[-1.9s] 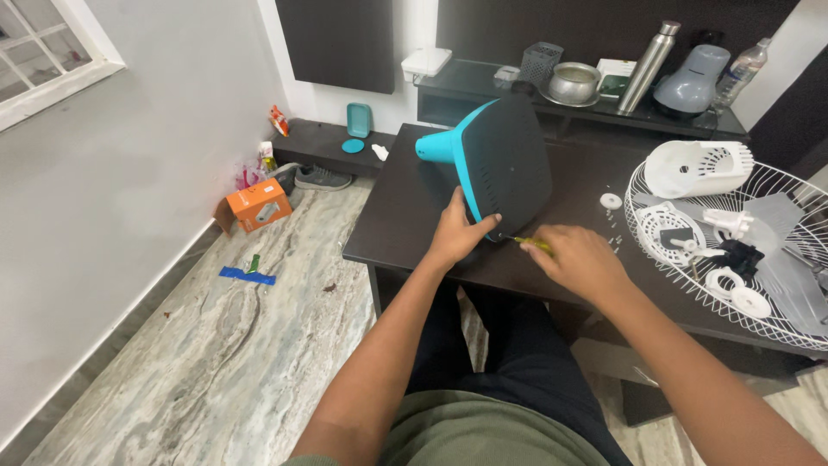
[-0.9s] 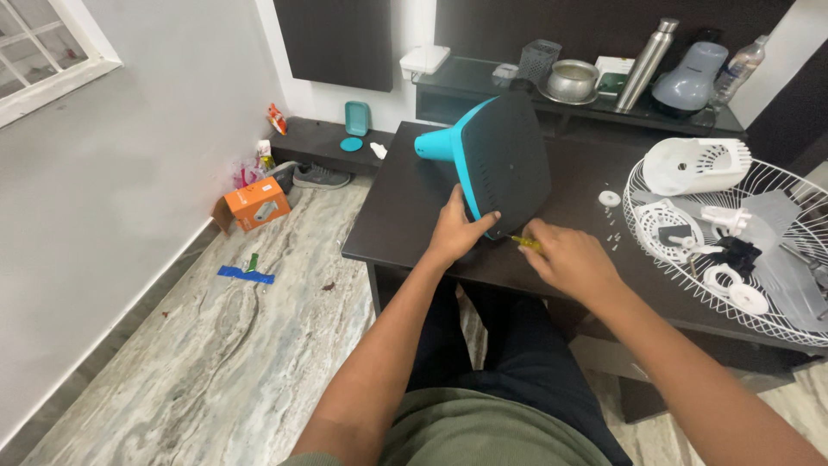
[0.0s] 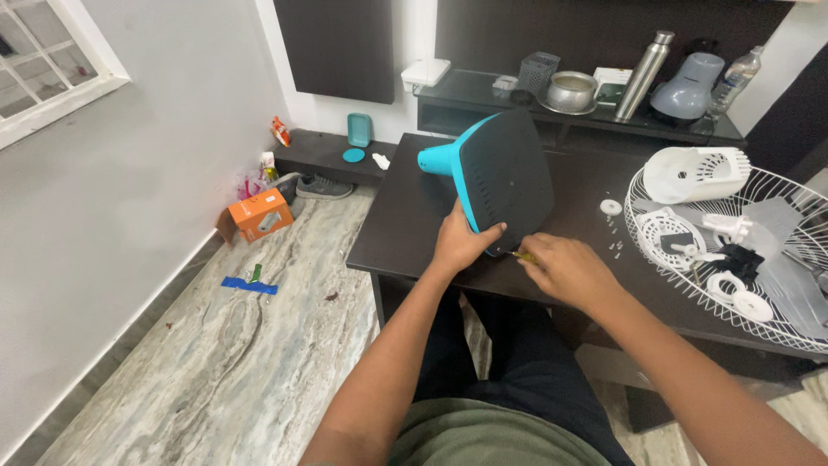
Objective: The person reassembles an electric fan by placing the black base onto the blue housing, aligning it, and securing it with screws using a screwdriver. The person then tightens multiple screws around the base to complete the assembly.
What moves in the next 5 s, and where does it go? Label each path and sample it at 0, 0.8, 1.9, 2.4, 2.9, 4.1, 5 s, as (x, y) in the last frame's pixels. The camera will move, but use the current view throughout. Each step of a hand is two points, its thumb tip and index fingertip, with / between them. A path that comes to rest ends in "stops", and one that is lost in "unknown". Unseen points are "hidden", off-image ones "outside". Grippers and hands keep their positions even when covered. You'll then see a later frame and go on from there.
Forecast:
blue and black fan base: (498, 179) (498, 178) (499, 183) (500, 180) (497, 181) (496, 181) (475, 182)
yellow-handled screwdriver: (528, 258) (522, 255) (523, 261) (524, 260) (516, 259) (526, 268) (644, 270)
left hand: (502, 227)/(478, 195) (503, 227)/(482, 200) (503, 228)/(485, 206) (504, 227)/(488, 213) (501, 223)/(482, 205) (498, 224)/(482, 212) (456, 201)/(434, 192)
right hand: (518, 261)/(528, 254) (517, 257)/(524, 262) (514, 259)/(519, 262) (519, 265)/(516, 256) (519, 269)/(515, 254) (512, 265)/(508, 257) (634, 285)/(646, 282)

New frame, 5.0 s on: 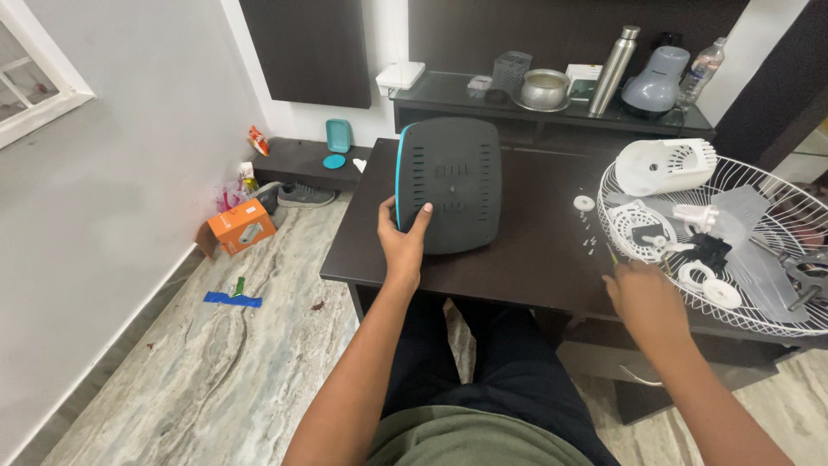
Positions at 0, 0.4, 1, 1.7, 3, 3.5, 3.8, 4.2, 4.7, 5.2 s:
blue and black fan base: (448, 185) (449, 186) (451, 186) (456, 184) (476, 182) stops
small silver screw: hidden hidden hidden hidden (534, 246) (516, 239) (498, 241) (493, 249) stops
left hand: (429, 205)/(407, 197) (430, 207)/(407, 199) (436, 216)/(409, 194) (442, 223)/(415, 188) (457, 224)/(442, 205) (457, 224)/(443, 203) (462, 229)/(446, 205) stops
right hand: (609, 280)/(620, 276) (600, 264)/(606, 261) (595, 263)/(578, 247) (581, 260)/(553, 247) (540, 257)/(534, 244) (518, 243)/(517, 240) (499, 241)/(500, 238) (496, 251)/(494, 242) (494, 253)/(491, 246) (491, 255)/(488, 249)

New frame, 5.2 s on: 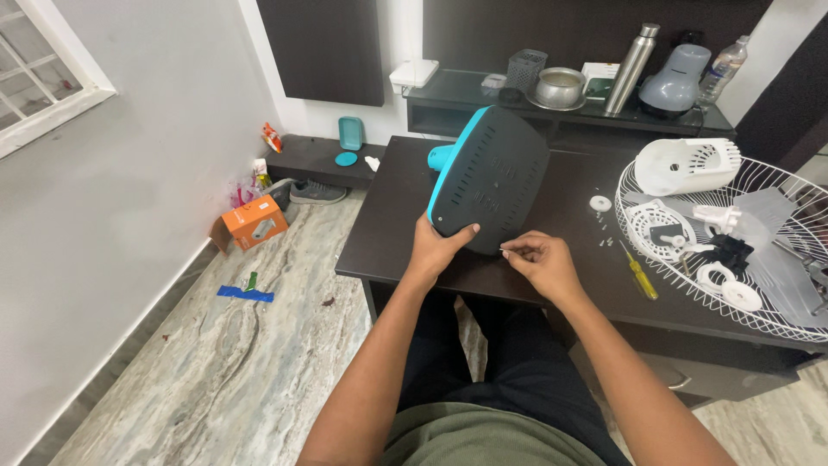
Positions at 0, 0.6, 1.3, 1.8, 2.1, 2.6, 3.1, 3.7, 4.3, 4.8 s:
yellow-handled screwdriver: (639, 273) (639, 273) (639, 273) (630, 260) (631, 267) (544, 271) (541, 264) (528, 258) stops
right hand: (505, 255)/(502, 249) (502, 256)/(505, 249) (504, 253)/(504, 249) (625, 281)/(633, 270) (627, 294)/(635, 281) (540, 275)/(537, 262) (531, 269)/(529, 257) (528, 258)/(526, 255) (520, 262)/(526, 253) (524, 266)/(530, 252)

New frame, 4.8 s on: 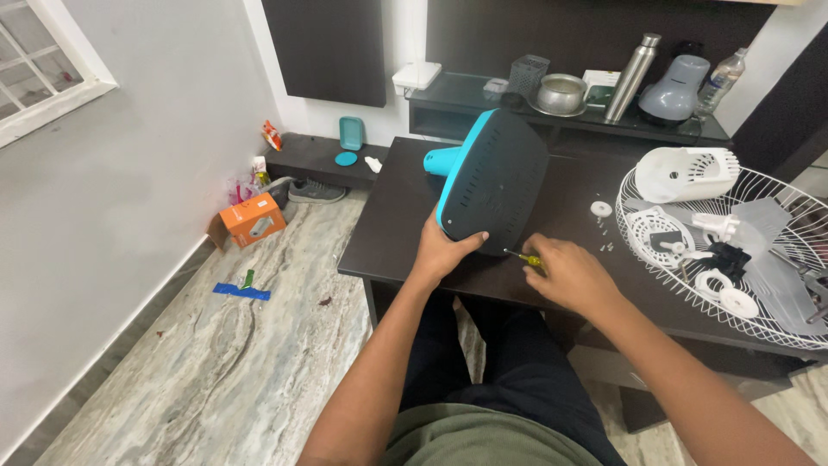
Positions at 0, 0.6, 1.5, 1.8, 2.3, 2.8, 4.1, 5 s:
blue and black fan base: (490, 180) (489, 180) (491, 181) (491, 180) (492, 180) (493, 180) (502, 192) (501, 191)
yellow-handled screwdriver: (532, 260) (530, 256) (532, 259) (533, 257) (531, 259) (526, 259) (513, 264) (501, 258)
left hand: (485, 236)/(470, 201) (486, 236)/(469, 200) (486, 237)/(472, 204) (486, 236)/(472, 203) (486, 236)/(473, 204) (489, 241)/(470, 206) (486, 240)/(472, 212) (489, 233)/(474, 232)
right hand: (527, 268)/(533, 254) (526, 264)/(532, 256) (525, 263)/(531, 255) (528, 264)/(531, 252) (529, 265)/(528, 254) (524, 267)/(520, 255) (497, 265)/(502, 258) (513, 269)/(503, 256)

